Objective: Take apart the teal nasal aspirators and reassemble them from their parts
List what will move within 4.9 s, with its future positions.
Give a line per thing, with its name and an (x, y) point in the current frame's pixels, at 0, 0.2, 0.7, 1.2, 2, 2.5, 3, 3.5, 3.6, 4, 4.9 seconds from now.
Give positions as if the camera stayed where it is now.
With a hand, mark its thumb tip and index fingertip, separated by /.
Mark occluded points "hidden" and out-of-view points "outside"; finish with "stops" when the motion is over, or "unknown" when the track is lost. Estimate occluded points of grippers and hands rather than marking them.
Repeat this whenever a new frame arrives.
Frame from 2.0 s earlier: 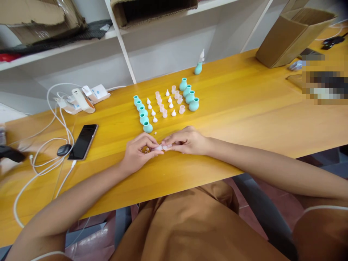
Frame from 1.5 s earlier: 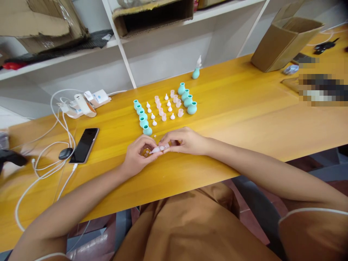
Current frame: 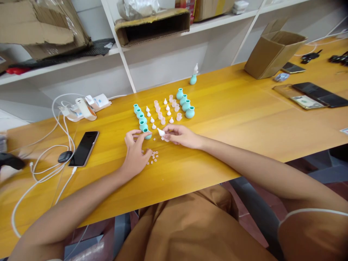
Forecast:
teal aspirator bulb: (147, 134) (147, 134) (148, 140) (149, 145) (151, 145) stops
white pointed nozzle tip: (161, 133) (161, 132) (166, 128) (168, 135) (168, 140) (170, 141) (171, 141) (172, 142) (172, 141) (172, 142) (170, 138)
clear plastic chamber: (165, 137) (165, 137) (165, 135) (162, 137) (163, 142) (164, 143) (165, 143) (166, 143) (166, 143) (166, 144) (165, 140)
left hand: (145, 148)/(151, 135) (146, 148)/(151, 134) (151, 144)/(149, 139) (150, 149)/(153, 141) (151, 143)/(155, 139) (153, 146)/(156, 139) (156, 148)/(159, 141) stops
right hand: (161, 139)/(164, 137) (162, 138)/(164, 137) (163, 135)/(166, 134) (163, 140)/(165, 135) (169, 145)/(168, 146) (169, 146)/(169, 145) (168, 148)/(168, 145) (169, 149)/(166, 143) (169, 150)/(166, 143) (168, 151)/(166, 144) (166, 147)/(165, 140)

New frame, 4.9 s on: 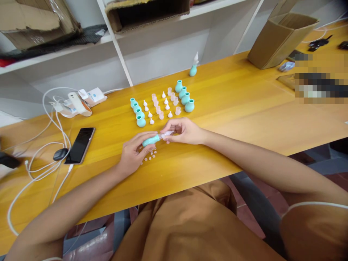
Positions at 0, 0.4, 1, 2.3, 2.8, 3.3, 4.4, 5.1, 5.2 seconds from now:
teal aspirator bulb: (151, 141) (152, 143) (183, 73) (190, 74) (193, 71) stops
white pointed nozzle tip: (169, 133) (169, 134) (193, 49) (194, 64) (196, 58) stops
clear plastic chamber: (163, 136) (164, 137) (190, 58) (192, 67) (195, 63) stops
white pointed nozzle tip: (170, 115) (170, 115) (170, 115) (170, 115) (170, 115) (169, 115) (164, 137) (155, 133) (156, 137)
left hand: (155, 146)/(157, 136) (156, 149)/(154, 143) (156, 153)/(155, 159) (163, 159)/(159, 164) (153, 146)/(154, 152) (148, 140)/(153, 136) (151, 141)/(151, 142) stops
right hand: (164, 143)/(163, 135) (163, 126)/(179, 134) (187, 34)/(207, 48) (187, 46)/(195, 48) (176, 102)/(171, 100) (174, 116)/(169, 114) (161, 135)/(169, 132) (150, 124)/(166, 135) (153, 128)/(167, 138)

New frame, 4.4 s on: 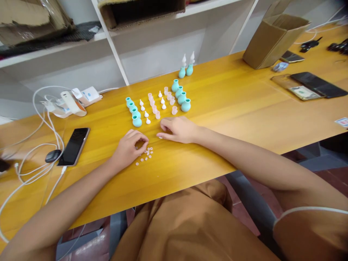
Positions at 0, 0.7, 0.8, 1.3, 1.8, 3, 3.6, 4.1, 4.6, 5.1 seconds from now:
white pointed nozzle tip: (160, 137) (151, 133) (151, 138) (151, 139) (151, 137) (151, 140) (152, 141) (153, 141) stops
left hand: (147, 142)/(148, 142) (148, 145)/(146, 143) (148, 144)/(145, 141) (150, 143)/(144, 142) (147, 143)/(147, 145) (151, 144)/(147, 143) (152, 145)/(147, 144) (138, 140)/(140, 138) (142, 145)/(145, 145) (142, 146)/(146, 144)
right hand: (157, 135)/(165, 132) (145, 124)/(162, 135) (148, 128)/(163, 138) (147, 129)/(161, 141) (147, 129)/(162, 141) (147, 131)/(162, 143) (147, 133)/(161, 144) (152, 134)/(165, 139) (152, 137)/(161, 141) (173, 108)/(167, 107)

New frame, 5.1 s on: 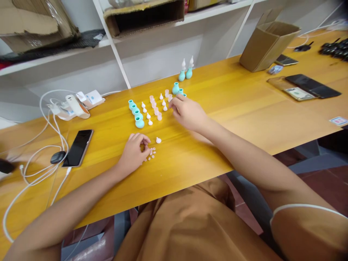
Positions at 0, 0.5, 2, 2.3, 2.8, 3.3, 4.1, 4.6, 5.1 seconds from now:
clear plastic chamber: (175, 112) (175, 112) (160, 126) (157, 133) (155, 139) stops
left hand: (145, 147)/(149, 144) (148, 144)/(150, 144) (146, 142)/(146, 143) (147, 143)/(146, 144) (150, 144)/(148, 142) (151, 144)/(148, 142) (151, 143)/(151, 141) (152, 144)/(150, 142) (154, 144)/(150, 143)
right hand: (175, 109)/(169, 109) (174, 113)/(172, 115) (157, 130)/(156, 130) (155, 139)/(153, 139) (155, 144)/(151, 142) (154, 145)/(151, 141) stops

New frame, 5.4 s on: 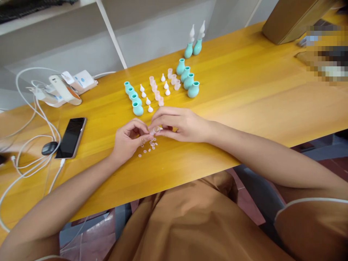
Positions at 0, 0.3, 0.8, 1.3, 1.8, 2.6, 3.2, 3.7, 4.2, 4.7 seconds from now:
white pointed nozzle tip: (159, 130) (159, 130) (159, 130) (159, 130) (159, 130) (159, 130) (158, 133) (156, 135) (148, 130) (151, 129)
clear plastic chamber: (156, 131) (157, 132) (156, 131) (159, 119) (161, 112) (164, 117) (161, 121) (160, 124) (158, 127) (157, 127)
left hand: (156, 137)/(147, 135) (156, 137)/(148, 136) (156, 136)/(148, 136) (134, 124)/(138, 128) (142, 135)/(145, 133) (138, 130)/(142, 130) (156, 139)/(162, 133) (156, 137)/(157, 133) (149, 131)/(148, 128) (152, 132)/(151, 128)
right hand: (157, 136)/(151, 132) (158, 136)/(151, 133) (158, 136)/(151, 132) (156, 126)/(160, 119) (159, 115)/(162, 111) (176, 107)/(166, 105) (162, 125)/(160, 125) (161, 129)/(159, 126) (157, 131)/(155, 130) (155, 131)/(153, 132)

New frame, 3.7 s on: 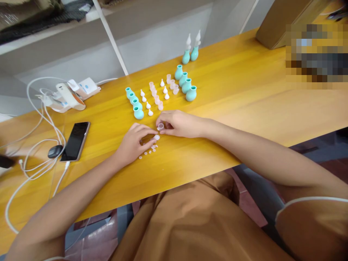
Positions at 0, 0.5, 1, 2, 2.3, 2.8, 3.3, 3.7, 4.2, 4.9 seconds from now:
white pointed nozzle tip: (157, 137) (148, 133) (151, 132) (151, 132) (150, 132) (151, 133) (151, 134) (151, 134) (149, 132) (152, 130)
left hand: (157, 139)/(158, 135) (150, 134)/(149, 131) (152, 135)/(152, 131) (151, 134)/(150, 133) (151, 135)/(149, 134) (152, 136)/(149, 136) (152, 136)/(149, 137) (152, 136)/(149, 137) (150, 135)/(150, 130) (139, 126)/(143, 124)
right hand: (161, 132)/(159, 129) (158, 134)/(155, 133) (156, 133)/(154, 135) (156, 136)/(160, 131) (155, 137)/(159, 132) (155, 139)/(160, 132) (154, 141)/(159, 133) (154, 141)/(159, 133) (153, 139)/(158, 131) (154, 136)/(157, 130)

